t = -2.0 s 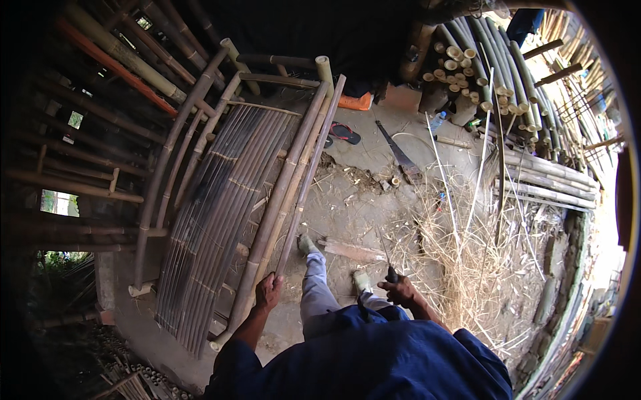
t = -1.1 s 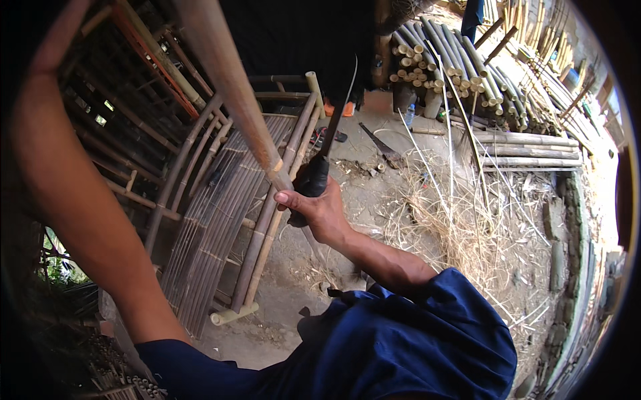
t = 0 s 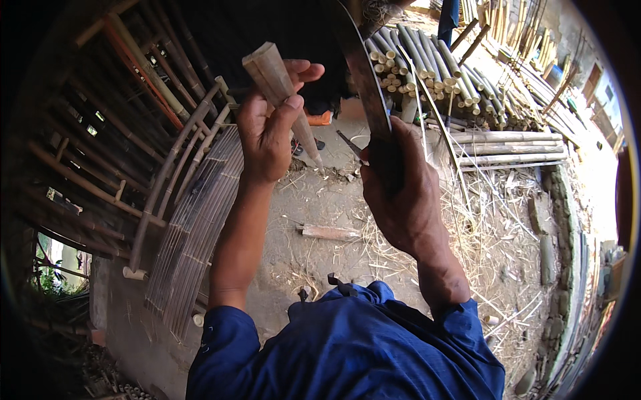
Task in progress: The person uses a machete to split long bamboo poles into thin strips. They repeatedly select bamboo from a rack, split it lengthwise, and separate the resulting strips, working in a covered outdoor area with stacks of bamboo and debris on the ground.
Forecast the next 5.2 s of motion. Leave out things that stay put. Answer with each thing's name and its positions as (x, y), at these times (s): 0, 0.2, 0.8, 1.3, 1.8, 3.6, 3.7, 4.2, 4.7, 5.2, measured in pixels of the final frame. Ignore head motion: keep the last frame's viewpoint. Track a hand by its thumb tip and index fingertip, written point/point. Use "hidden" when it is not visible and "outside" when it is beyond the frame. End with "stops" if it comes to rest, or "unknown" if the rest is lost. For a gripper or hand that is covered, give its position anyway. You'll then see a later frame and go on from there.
machete with black handle: (373, 105) (313, 89) (281, 102) (304, 99) (336, 114) (330, 109) (328, 97) (319, 133) (305, 152) (320, 161)
long bamboo slat: (292, 112) (289, 127) (294, 145) (298, 133) (321, 133) (352, 27) (348, 20) (331, 30) (292, 91) (292, 85)
thin bamboo strip: hidden hidden hidden hidden hidden (299, 47) (294, 38) (283, 53) (274, 108) (279, 102)
left hand: (295, 96)/(305, 74) (279, 111)/(294, 94) (244, 92)/(290, 107) (213, 108)/(280, 73) unknown
right hand: (370, 168)/(385, 120) (341, 179)/(346, 111) (328, 195)/(323, 128) (359, 205)/(357, 152) (370, 206)/(383, 179) (347, 116)/(348, 116) (348, 108)/(349, 107) (333, 150)/(335, 150) (327, 175)/(329, 175) (328, 177)/(329, 178)

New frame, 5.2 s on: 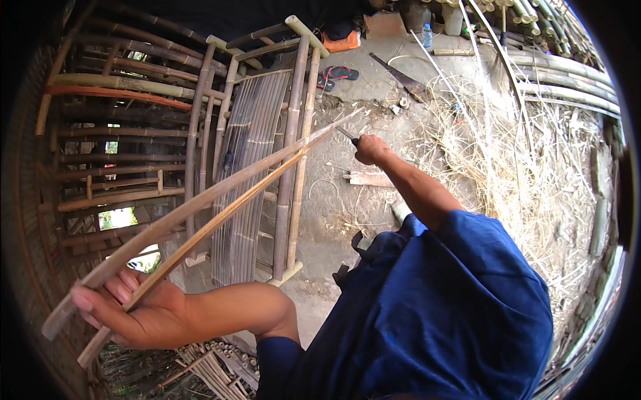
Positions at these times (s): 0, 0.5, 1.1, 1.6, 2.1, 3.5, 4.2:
machete with black handle: (348, 135) (341, 155) (352, 183) (356, 182) (355, 183) (369, 161) (223, 162)
long bamboo slat: (220, 190) (249, 210) (247, 178) (256, 174) (236, 172) (262, 224) (188, 163)
thin bamboo strip: (220, 218) (238, 232) (229, 199) (260, 195) (248, 193) (268, 272) (245, 196)
left hand: (74, 298)/(96, 291) (289, 180)/(269, 171) (248, 170)/(237, 163) (238, 166)/(231, 172) (218, 167)/(218, 183) (118, 382)/(111, 374) (132, 120)/(135, 149)
right hand: (361, 156)/(363, 154) (362, 170)/(363, 169) (368, 199)/(371, 201) (372, 197)/(373, 199) (357, 197)/(361, 198) (373, 176)/(376, 180) (223, 234)/(220, 213)

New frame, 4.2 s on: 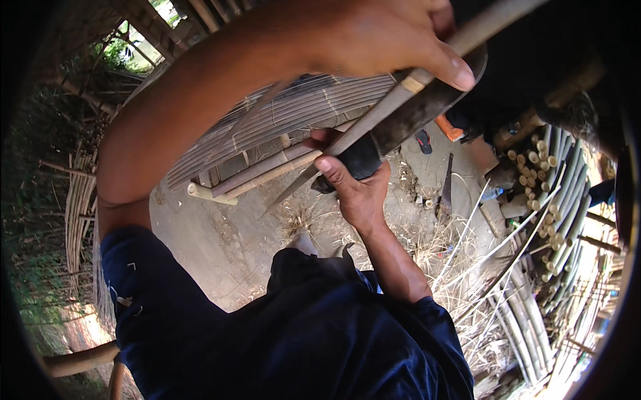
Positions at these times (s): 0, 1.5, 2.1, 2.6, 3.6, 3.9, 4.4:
machete with black handle: (401, 125) (406, 148) (410, 171) (385, 165) (430, 162) (322, 186) (393, 156)
long bamboo slat: (401, 95) (362, 143) (379, 180) (358, 180) (333, 187) (343, 179) (334, 175)
left hand: (475, 45)/(417, 32) (335, 158)/(333, 163) (382, 199)/(379, 187) (317, 216)/(334, 200) (295, 215)/(300, 207) (346, 200)/(352, 177) (292, 219)/(311, 190)
right hand: (321, 158)/(328, 136) (390, 167)/(403, 173) (408, 189)/(409, 200) (393, 186)/(400, 194) (430, 173)/(429, 190) (327, 208)/(344, 211) (390, 172)/(394, 187)

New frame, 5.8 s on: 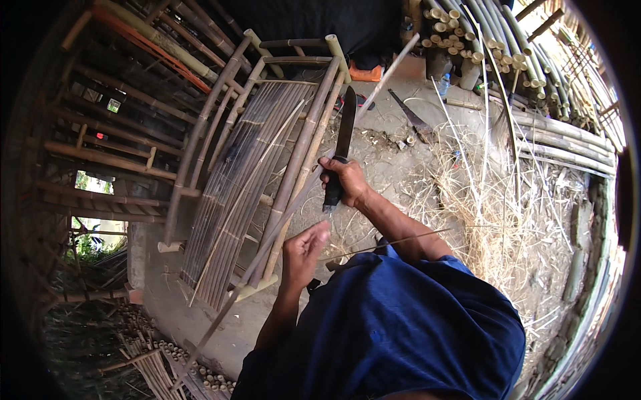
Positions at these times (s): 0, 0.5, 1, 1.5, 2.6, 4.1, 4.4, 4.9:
machete with black handle: (343, 145) (314, 170) (299, 207) (347, 107) (314, 167) (343, 170) (363, 116) (312, 215)
long bamboo slat: (295, 205) (300, 170) (296, 170) (315, 164) (308, 167) (340, 173) (338, 178) (315, 181)
left hand: (306, 226)/(300, 207) (311, 208)/(306, 191) (309, 227)/(306, 210) (308, 281)/(302, 255) (308, 220)/(311, 212) (320, 214)/(328, 217) (300, 266)/(310, 269) (327, 216)/(324, 208)
right hand: (322, 159)/(321, 167) (322, 184)/(344, 175) (314, 214)/(332, 201) (350, 102)/(349, 128) (326, 188)/(343, 172) (332, 190)/(337, 198) (347, 132)/(350, 142) (329, 216)/(346, 206)

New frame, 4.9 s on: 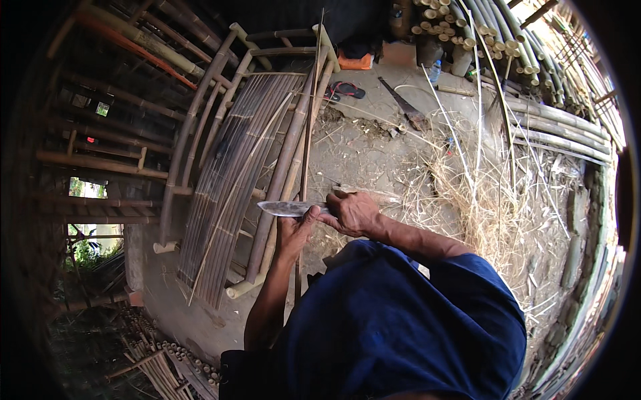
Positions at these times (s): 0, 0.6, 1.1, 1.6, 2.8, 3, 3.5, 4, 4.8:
machete with black handle: (303, 209) (375, 87) (310, 122) (312, 156) (437, 63) (376, 94) (393, 84) (463, 96) (404, 196)
long bamboo slat: (306, 175) (322, 158) (313, 148) (300, 154) (332, 181) (339, 180) (341, 168) (328, 182) (262, 266)
left hand: (319, 210)/(316, 202) (303, 272)/(297, 248) (310, 184)/(315, 173) (295, 209)/(297, 198) (285, 287)/(287, 273) (300, 268)/(307, 259) (299, 272)/(306, 267) (295, 274)/(290, 265) (371, 204)/(360, 183)
right hand: (321, 210)/(338, 198) (372, 85)/(377, 109) (312, 146)/(324, 152) (327, 170)/(345, 156) (440, 38)/(434, 63) (389, 107)/(403, 118) (402, 93)/(418, 102) (454, 93)/(454, 108) (400, 175)/(389, 178)

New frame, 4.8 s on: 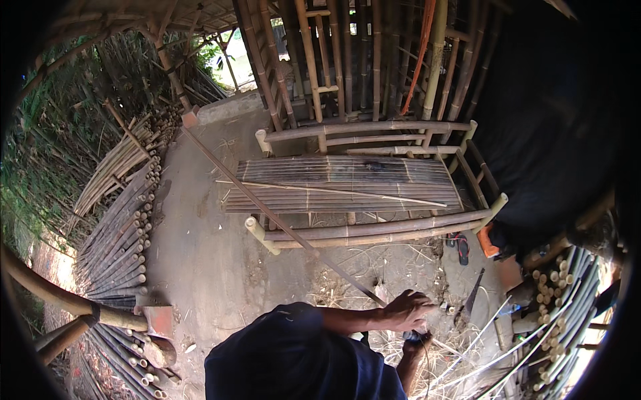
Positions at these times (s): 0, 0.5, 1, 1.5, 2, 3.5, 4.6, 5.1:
machete with black handle: (413, 341) (381, 371) (369, 387) outside outside outside hidden outside
long bamboo slat: (311, 250) (266, 287) (284, 376) hidden hidden hidden hidden hidden
left hand: (418, 320)/(431, 305) (142, 118)/(151, 116) unknown
right hand: (429, 330)/(422, 322) (402, 370)/(393, 368) (357, 382)/(357, 384) outside outside outside unknown

